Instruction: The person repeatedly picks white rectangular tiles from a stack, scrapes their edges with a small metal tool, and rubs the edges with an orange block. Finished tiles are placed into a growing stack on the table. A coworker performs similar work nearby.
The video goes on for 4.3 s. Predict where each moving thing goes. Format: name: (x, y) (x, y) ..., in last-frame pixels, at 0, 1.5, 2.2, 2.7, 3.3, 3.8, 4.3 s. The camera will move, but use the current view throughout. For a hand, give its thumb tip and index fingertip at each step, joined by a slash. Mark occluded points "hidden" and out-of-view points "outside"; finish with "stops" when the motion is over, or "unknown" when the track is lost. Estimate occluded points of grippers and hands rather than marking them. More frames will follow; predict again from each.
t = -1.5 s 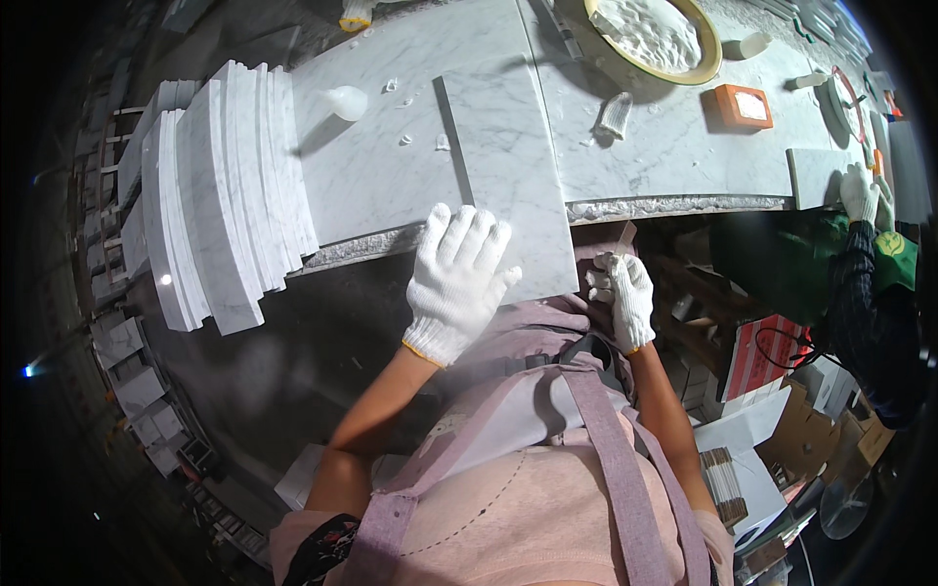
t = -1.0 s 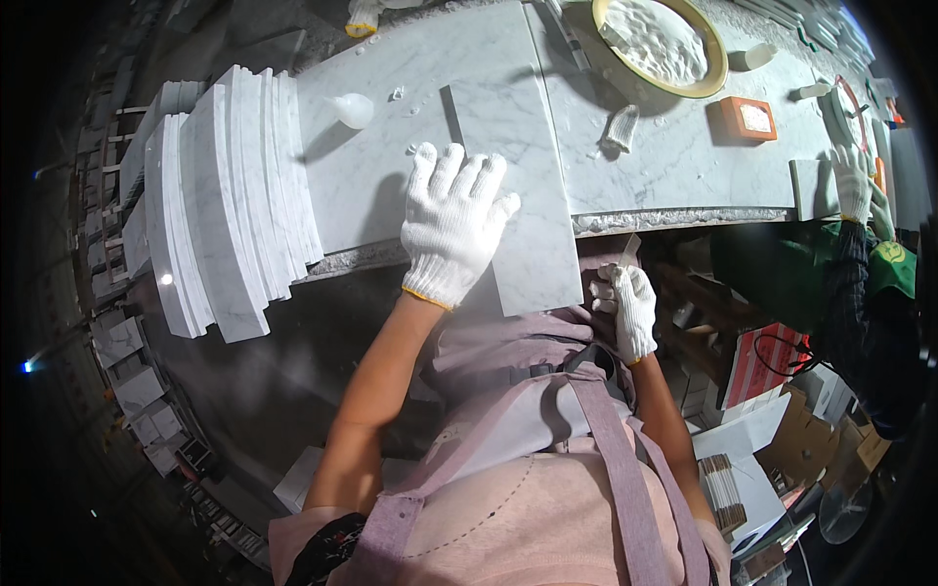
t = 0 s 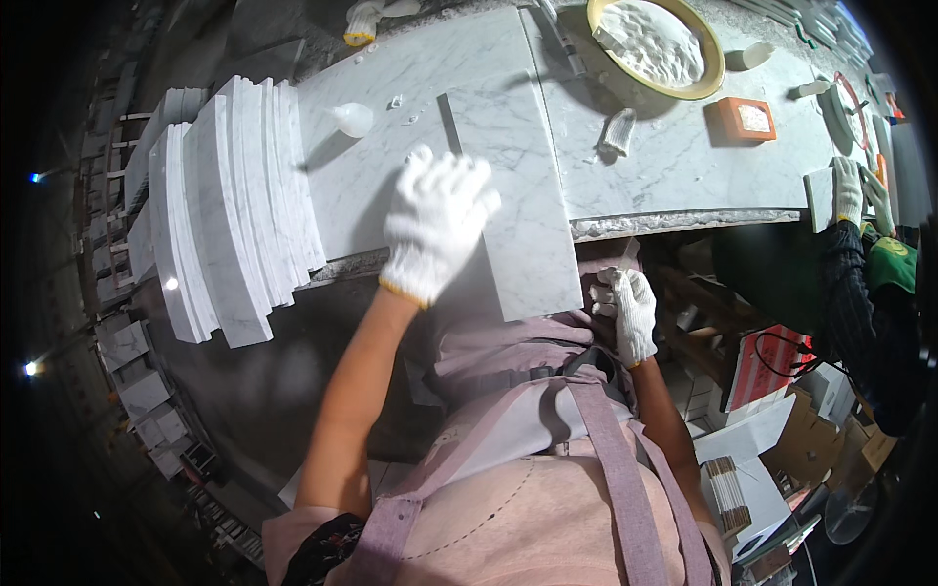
white rectangular marble tile: (519, 202) (517, 200) (518, 199) (516, 198) (514, 202) (561, 199) (589, 207)
small flat metal scraper blade: (630, 255) (629, 251) (629, 252) (638, 260) (566, 320) (654, 277) (680, 280)
left hand: (494, 196)/(483, 172) (502, 271)/(478, 267) (509, 267)/(505, 263) (522, 268)/(519, 271) (528, 283)/(520, 285) (594, 306)/(585, 309) (572, 233)/(569, 197)
right hand: (617, 274)/(609, 276) (613, 274)/(609, 272) (609, 277)/(607, 274) (619, 285)/(615, 281) (572, 342)/(565, 342) (640, 301)/(628, 296) (665, 297)/(655, 291)

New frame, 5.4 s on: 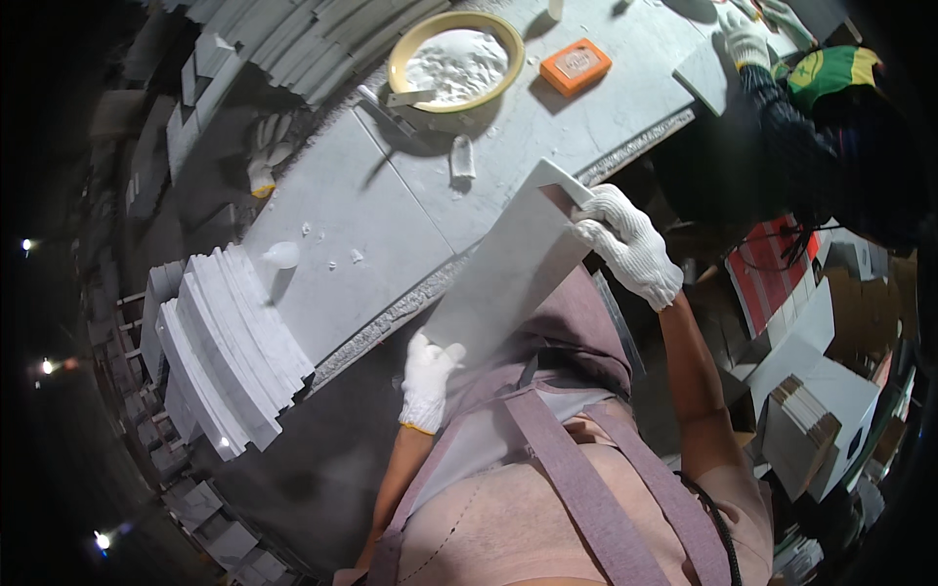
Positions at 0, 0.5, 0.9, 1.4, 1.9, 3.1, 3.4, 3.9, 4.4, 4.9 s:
white rectangular marble tile: (509, 267) (474, 268) (456, 278) (446, 271) (450, 258) (453, 262) stops
small flat metal scraper blade: (560, 201) (448, 239) (440, 247) (488, 88) (474, 77) (448, 157) (432, 175) (432, 174) (427, 177) (424, 179)
left hand: (457, 347)/(442, 324) (491, 347)/(493, 342) (432, 257)/(414, 241) (415, 249)/(420, 248) (421, 239)/(420, 260) (414, 234)/(416, 237) (414, 233)/(414, 235) (416, 230)/(415, 241) stops
right hand: (579, 229)/(579, 222) (490, 243)/(476, 229) (480, 252)/(467, 235) (496, 115)/(494, 118) (495, 75)/(494, 74) (475, 145)/(467, 138) (462, 168)/(450, 154) (468, 169)/(447, 156) stops

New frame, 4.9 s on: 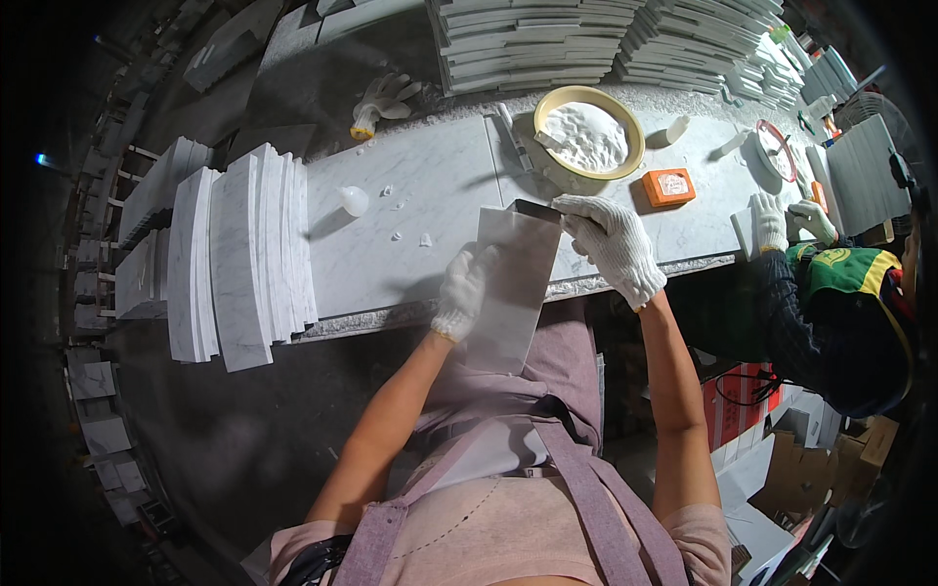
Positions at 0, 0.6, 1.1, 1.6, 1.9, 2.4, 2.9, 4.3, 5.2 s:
white rectangular marble tile: (509, 292) (508, 293) (505, 294) (505, 294) (503, 293) (506, 292) (510, 292) (523, 273) (516, 286)
small flat metal scraper blade: (538, 211) (561, 189) (516, 209) (498, 214) (558, 149) (607, 162) (606, 159) (617, 166) (617, 166)
left hand: (494, 250)/(481, 261) (496, 248)/(489, 256) (490, 260)/(469, 265) (492, 259)/(470, 264) (493, 256)/(480, 258) (496, 254)/(483, 265) (498, 260)/(476, 253) (489, 261)/(482, 269) (501, 262)/(497, 272)
right hand: (574, 228)/(559, 207) (592, 197)/(580, 190) (549, 208)/(536, 205) (530, 205)/(524, 214) (596, 164)/(584, 159) (624, 162)/(623, 160) (606, 163)/(614, 136) (290, 304)/(284, 278) (337, 200)/(348, 183)

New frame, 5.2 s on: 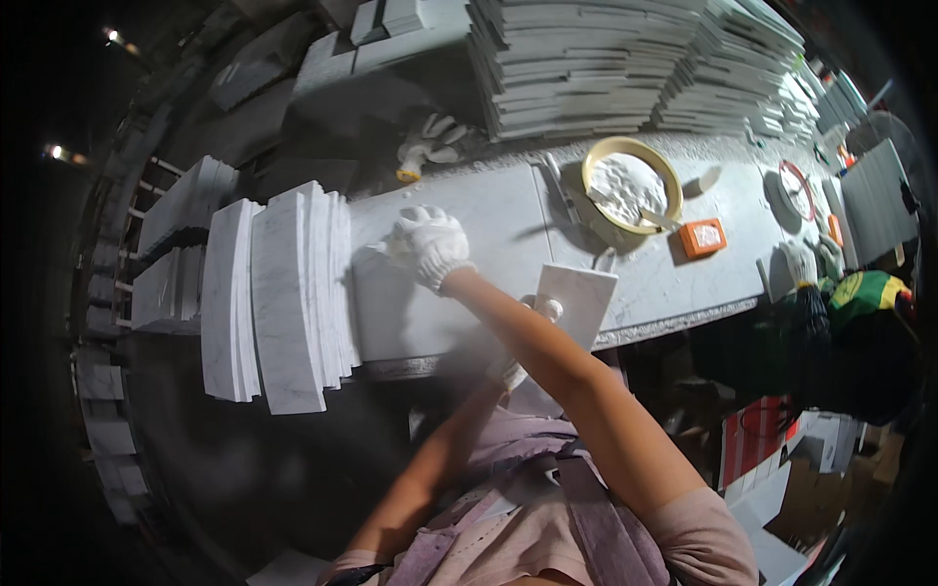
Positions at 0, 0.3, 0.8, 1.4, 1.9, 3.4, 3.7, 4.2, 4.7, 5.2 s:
small translucent squeeze bottle: (402, 246) (528, 290) (616, 302) (611, 285) (610, 284) (608, 283) (609, 284) (676, 301) (692, 272) (693, 270)
left hand: (548, 312)/(542, 320) (549, 305)/(543, 315) (553, 298)/(549, 307) (563, 302)/(547, 306) (562, 299)/(545, 310) (559, 299)/(535, 319) (560, 298)/(536, 318) (558, 302)/(537, 319) (559, 311)/(520, 317) (560, 313)/(530, 311)
right hand: (387, 245)/(397, 227) (518, 314)/(521, 267) (625, 304)/(626, 277) (616, 284)/(613, 264) (614, 280)/(609, 263) (614, 276)/(611, 262) (613, 276)/(610, 263) (679, 309)/(663, 283) (682, 275)/(697, 267) (683, 279)/(703, 267)

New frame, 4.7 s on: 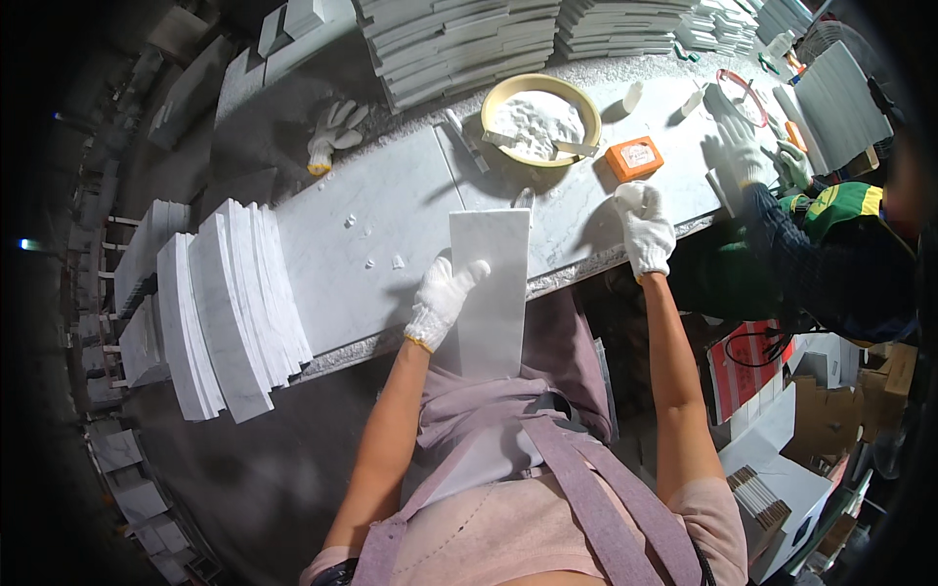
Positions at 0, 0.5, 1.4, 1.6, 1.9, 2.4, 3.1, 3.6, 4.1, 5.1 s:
white rectangular marble tile: (490, 296) (489, 296) (489, 285) (494, 266) (487, 270) (471, 287) (440, 296) (444, 243) (439, 205) (426, 178)
small flat metal scraper blade: (575, 148) (575, 148) (575, 148) (575, 148) (575, 148) (575, 148) (562, 146) (555, 145) (541, 133) (533, 120)
left hand: (487, 266)/(453, 280) (488, 267)/(462, 272) (492, 252)/(465, 252) (494, 233)/(485, 207) (483, 264)/(477, 239) (452, 273)/(456, 251) (427, 277)/(430, 253) (456, 212)/(458, 177) (455, 170)/(467, 157) (457, 136)/(467, 129)
right hand: (621, 203)/(637, 192) (622, 208)/(643, 190) (499, 330)/(493, 320) (499, 313)/(487, 311) (497, 313)/(482, 312) (576, 207)/(580, 196) (574, 150)/(575, 146) (565, 146)/(564, 146) (561, 134)/(554, 134) (557, 127)/(555, 124)

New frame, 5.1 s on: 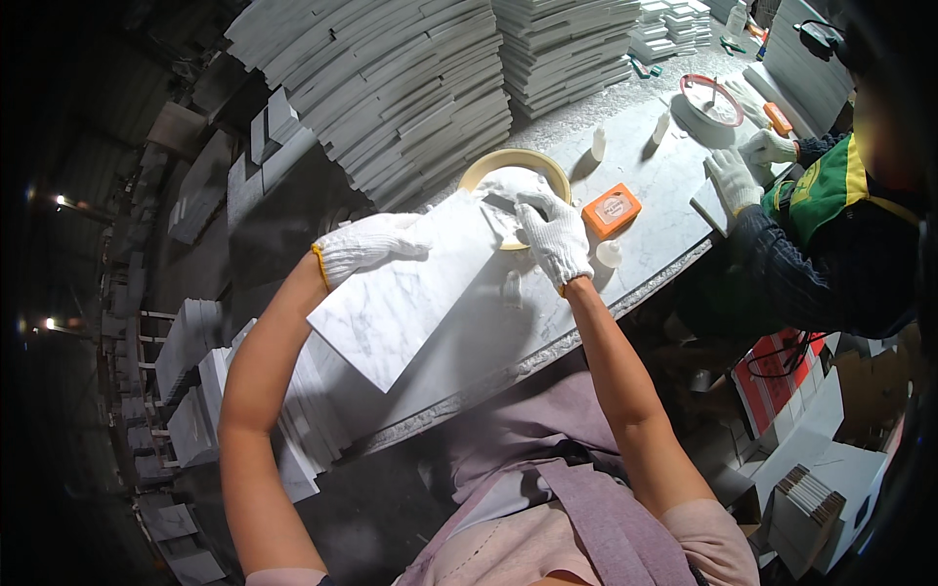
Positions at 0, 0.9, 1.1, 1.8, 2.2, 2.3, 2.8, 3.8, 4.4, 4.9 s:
white rectangular marble tile: (412, 289) (383, 214) (383, 212) (381, 218) (439, 326) (466, 351) (523, 373) (527, 356) stops
small flat metal scraper blade: (501, 204) (524, 221) (509, 201) (532, 223) (589, 347) (597, 374) (550, 377) (543, 360) (608, 366) (601, 313)
left hand: (429, 246)/(440, 232) (396, 225)/(433, 209) (399, 225)/(430, 208) (381, 232)/(407, 206) (430, 320)/(430, 276) (459, 338)/(461, 296) (524, 356)/(536, 328) (515, 373)/(513, 336) (517, 396)/(528, 335) (532, 393)/(529, 328)
right hand: (523, 208)/(523, 202) (535, 217)/(539, 212) (522, 204)/(520, 201) (548, 237)/(549, 223) (598, 368)/(585, 364) (598, 390)/(589, 386) (560, 389)/(549, 390) (554, 381)/(547, 382) (619, 389)/(611, 380) (627, 328)/(622, 310)

